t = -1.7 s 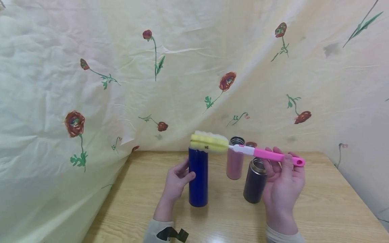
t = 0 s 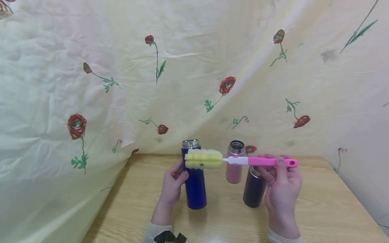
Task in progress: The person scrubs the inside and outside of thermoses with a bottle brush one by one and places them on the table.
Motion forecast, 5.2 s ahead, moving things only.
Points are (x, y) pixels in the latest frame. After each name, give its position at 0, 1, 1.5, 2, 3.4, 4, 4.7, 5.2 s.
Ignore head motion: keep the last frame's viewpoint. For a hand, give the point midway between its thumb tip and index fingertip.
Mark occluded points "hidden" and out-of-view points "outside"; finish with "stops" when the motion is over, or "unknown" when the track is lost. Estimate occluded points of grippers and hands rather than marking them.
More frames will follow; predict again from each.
blue thermos: (194, 176) (186, 167) (185, 167) (193, 174) (200, 179) (193, 174) stops
bottle brush with pink handle and yellow sponge: (241, 161) (232, 176) (232, 180) (240, 168) (250, 158) (240, 168) (237, 182) (237, 185)
left hand: (195, 165) (187, 159) (186, 159) (194, 164) (203, 169) (195, 164) (193, 161) (192, 160)
right hand: (285, 156) (271, 159) (268, 159) (282, 156) (296, 157) (281, 156) (271, 161) (269, 162)

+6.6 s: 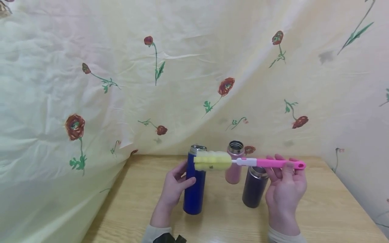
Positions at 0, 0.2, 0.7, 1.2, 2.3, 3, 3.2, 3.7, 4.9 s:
blue thermos: (195, 182) (196, 182) (198, 181) (197, 177) (190, 171) (195, 176) (198, 178) stops
bottle brush with pink handle and yellow sponge: (249, 162) (252, 160) (252, 158) (250, 158) (237, 181) (246, 166) (249, 162) (249, 161) (247, 165)
left hand: (200, 169) (201, 169) (201, 169) (200, 167) (191, 161) (195, 164) (199, 165) stops
right hand: (296, 160) (299, 160) (298, 159) (295, 158) (271, 160) (289, 157) (295, 158) (296, 159) (291, 156)

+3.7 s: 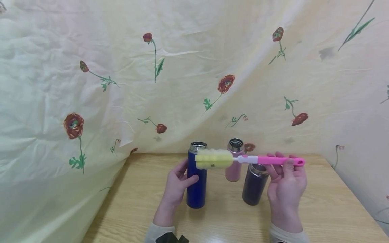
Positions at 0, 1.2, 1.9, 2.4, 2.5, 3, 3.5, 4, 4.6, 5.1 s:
blue thermos: (197, 177) (199, 176) (193, 171) (196, 175) (198, 177) (201, 180) (204, 180) (202, 179) (201, 180) (194, 175)
bottle brush with pink handle and yellow sponge: (249, 159) (247, 163) (238, 181) (243, 171) (247, 168) (252, 161) (253, 158) (247, 157) (251, 157) (243, 169)
left hand: (202, 167) (201, 165) (194, 160) (198, 163) (200, 165) (206, 169) (207, 169) (206, 168) (205, 166) (196, 163)
right hand: (296, 157) (291, 154) (272, 158) (284, 155) (290, 155) (301, 156) (301, 157) (297, 157) (298, 155) (283, 155)

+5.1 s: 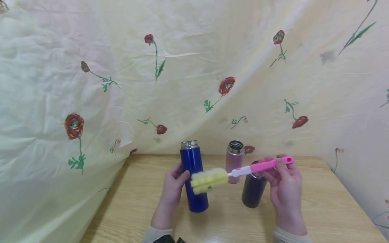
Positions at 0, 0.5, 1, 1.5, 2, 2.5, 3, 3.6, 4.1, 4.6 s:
blue thermos: (194, 177) (192, 175) (196, 180) (200, 183) (201, 182) (200, 183) (197, 179) (195, 177) (202, 185) (203, 188)
bottle brush with pink handle and yellow sponge: (243, 171) (238, 184) (246, 167) (250, 161) (252, 160) (251, 159) (247, 172) (242, 195) (251, 175) (254, 170)
left hand: (196, 164) (194, 162) (200, 167) (205, 171) (206, 171) (204, 169) (199, 165) (197, 164) (205, 172) (213, 177)
right hand: (284, 157) (272, 161) (290, 158) (297, 160) (300, 161) (296, 159) (291, 166) (282, 174) (295, 167) (301, 166)

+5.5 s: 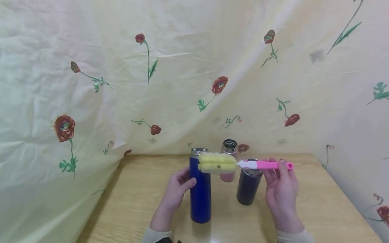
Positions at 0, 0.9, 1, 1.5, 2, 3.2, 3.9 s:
blue thermos: (200, 186) (193, 170) (191, 168) (188, 163) (191, 165) (184, 161) (188, 159)
bottle brush with pink handle and yellow sponge: (247, 165) (246, 180) (245, 181) (241, 195) (234, 197) (248, 202) (257, 200)
left hand: (203, 173) (193, 157) (192, 156) (189, 151) (191, 152) (184, 154) (190, 156)
right hand: (287, 161) (287, 169) (287, 170) (284, 184) (275, 187) (286, 186) (298, 186)

